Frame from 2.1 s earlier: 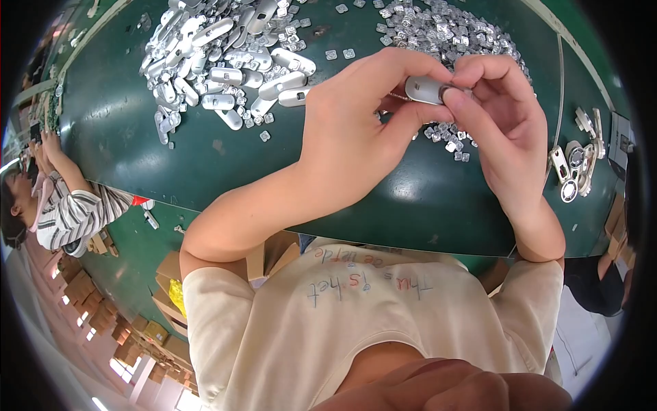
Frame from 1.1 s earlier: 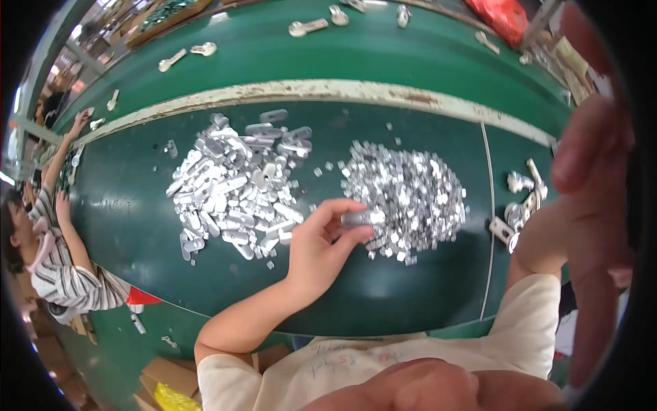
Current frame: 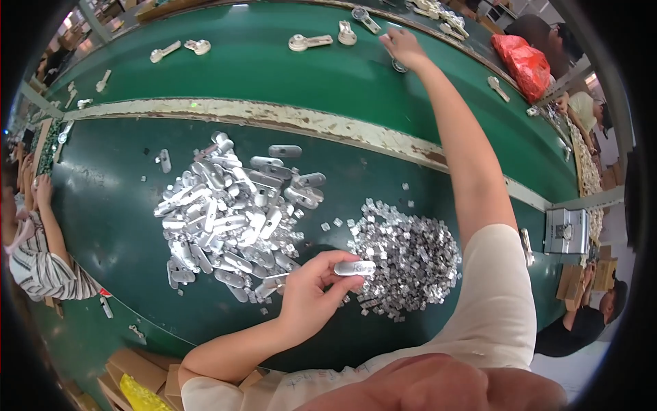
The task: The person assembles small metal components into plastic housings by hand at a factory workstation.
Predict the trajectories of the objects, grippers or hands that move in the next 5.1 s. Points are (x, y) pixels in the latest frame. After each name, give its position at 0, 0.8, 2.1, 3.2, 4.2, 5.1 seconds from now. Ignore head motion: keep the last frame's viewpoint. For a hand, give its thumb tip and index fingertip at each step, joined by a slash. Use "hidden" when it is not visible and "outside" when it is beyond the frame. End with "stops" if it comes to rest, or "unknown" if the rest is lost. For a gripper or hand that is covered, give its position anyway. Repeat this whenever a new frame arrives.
silver oval faceplate: (354, 268) (357, 281) (367, 277) (367, 291) hidden hidden
white plastic fan housing: (396, 53) (515, 225) (540, 239) hidden hidden hidden
white plastic fan housing: (365, 20) (365, 20) (365, 20) (454, 141) (427, 305) (394, 205)
left hand: (355, 280)/(353, 258) (359, 293)/(358, 268) (367, 289)/(367, 268) (366, 303)/(368, 279) (414, 337)/(414, 307) (357, 284)/(341, 257)
right hand: (379, 39)/(381, 32) (512, 216)/(520, 209) (465, 94)/(483, 80) (471, 160)/(462, 146) (433, 333)/(444, 309) (418, 231)/(424, 224)

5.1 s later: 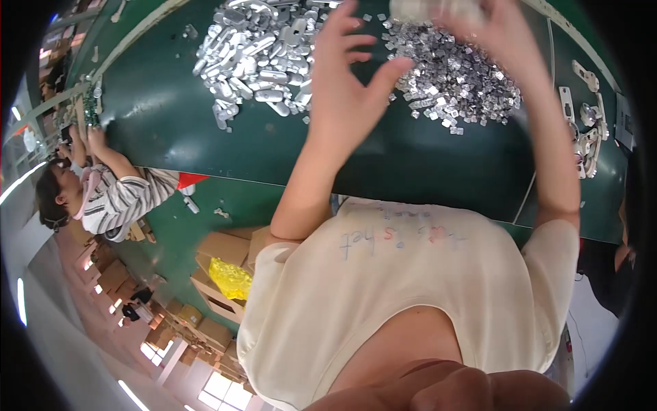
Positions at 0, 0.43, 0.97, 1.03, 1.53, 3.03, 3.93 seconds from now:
silver oval faceplate: (328, 87) (339, 89) (337, 72) (349, 79) (427, 100) (446, 103) hidden
white plastic fan housing: hidden hidden hidden hidden hidden (584, 123) (487, 124)
small square silver button: hidden hidden hidden (397, 82) (482, 109) hidden hidden
left hand: (393, 67)/(366, 35) (335, 93)/(334, 82) (341, 86)/(341, 74) (347, 89)/(350, 71) (424, 106)/(415, 87) (440, 118)/(445, 88) (456, 133)/(464, 100)
right hand: (457, 20)/(465, 15) outside (404, 85)/(405, 81) (409, 86)/(406, 76) (488, 114)/(483, 87) (561, 124)/(575, 121) (487, 143)/(503, 111)

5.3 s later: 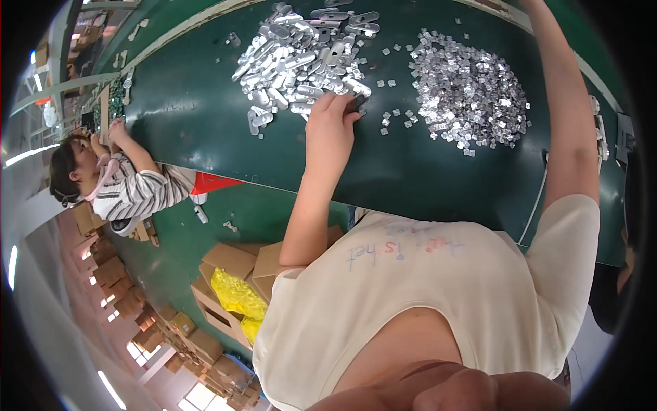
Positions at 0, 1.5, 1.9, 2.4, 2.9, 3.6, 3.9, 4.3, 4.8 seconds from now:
silver oval faceplate: (355, 103) (463, 130) (460, 128) (450, 131) (463, 122) hidden hidden hidden hidden
white plastic fan housing: (582, 94) (582, 94) (582, 94) (585, 97) (500, 133) (490, 144) (483, 139) (455, 134) (420, 101)
left hand: (356, 111)/(353, 100) (455, 142)/(455, 109) (457, 138)/(456, 107) (444, 139)/(445, 112) (460, 137)/(463, 106) (467, 157)/(467, 113) (464, 135)/(465, 109) (435, 113)/(431, 105) (401, 98)/(391, 86)
right hand: outside (492, 151)/(496, 134) (481, 160)/(486, 143) (581, 99)/(586, 88) (506, 148)/(516, 119) (491, 158)/(501, 130) (488, 153)/(496, 126) (462, 143)/(479, 130) (424, 111)/(434, 91)

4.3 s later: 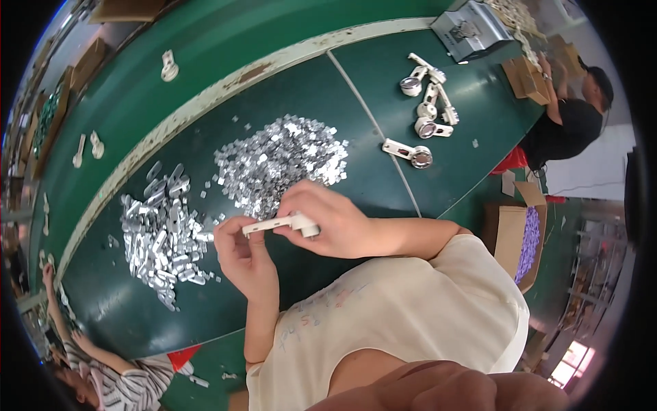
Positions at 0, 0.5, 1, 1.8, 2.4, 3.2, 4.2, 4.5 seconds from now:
silver oval faceplate: hidden hidden (205, 257) (223, 239) (242, 218) (275, 249) (247, 194) (232, 181)
white plastic fan housing: (281, 224) (228, 233) (238, 62) hidden hidden hidden hidden hidden
small square silver button: hidden hidden hidden (237, 208) (260, 222) (280, 243) hidden hidden
left hand: (254, 224)/(247, 221) (228, 231)/(216, 227) (211, 259)/(208, 256) (221, 247)/(205, 227) (234, 226)/(240, 212) (280, 255)/(260, 242) (256, 205)/(242, 190) (239, 189)/(223, 178)
right hand: (286, 231)/(285, 215) (248, 228)/(241, 209) (224, 52)/(225, 52) (244, 212)/(226, 202) (270, 221)/(254, 214) (288, 242)/(278, 229) (297, 87)/(285, 60) (195, 9)/(170, 12)

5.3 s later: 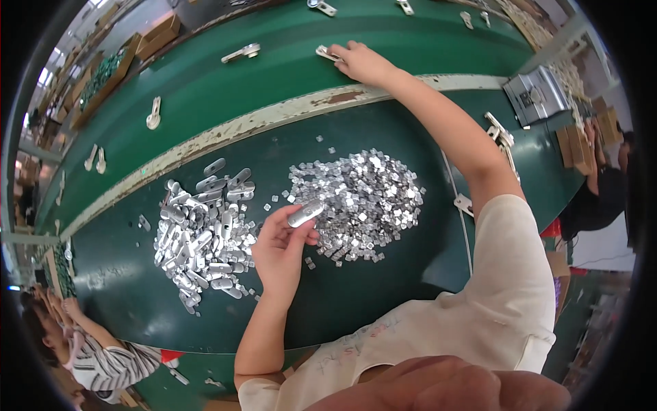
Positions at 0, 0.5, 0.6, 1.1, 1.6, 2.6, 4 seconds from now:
silver oval faceplate: (306, 213) (329, 228) (324, 228) hidden hidden hidden hidden
white plastic fan housing: (333, 54) (371, 201) (368, 202) (378, 201) (363, 208) (256, 58) (256, 58)
white plastic fan housing: (465, 206) hidden hidden hidden hidden (481, 237) outside
left hand: (308, 224)/(299, 206) (334, 242)/(324, 214) (335, 241)/(324, 212) (338, 243)/(326, 219) (313, 233)/(304, 225) (313, 227)/(278, 197) (299, 250)/(281, 237)
right hand: (340, 67)/(329, 52) (379, 219)/(361, 194) (371, 224)/(355, 199) (367, 230)/(352, 207) (350, 232)/(343, 216) (463, 253)/(460, 226) (306, 10)/(316, 1)

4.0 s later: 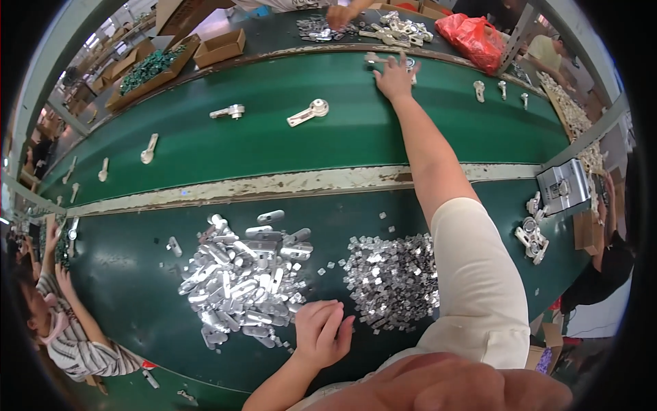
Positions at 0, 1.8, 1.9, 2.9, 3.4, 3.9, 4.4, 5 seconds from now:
silver oval faceplate: hidden (310, 290) (311, 293) (378, 311) (391, 317) (384, 304) (368, 295) (380, 300)
small square silver button: hidden hidden hidden (422, 298) (399, 315) (386, 302) hidden hidden
left hand: (348, 317)/(343, 308) (304, 294)/(307, 289) (306, 295)/(307, 291) (375, 308)/(382, 296) (391, 322)/(387, 311) (382, 314)/(377, 295) (368, 305)/(361, 289) (380, 312)/(376, 291)
right hand: (376, 71)/(387, 63) (336, 253)/(334, 245) (335, 258)/(332, 249) (429, 296)/(418, 290) (409, 319)/(405, 312) (403, 302)/(393, 280) (400, 98)/(412, 89) (431, 159)/(428, 150)

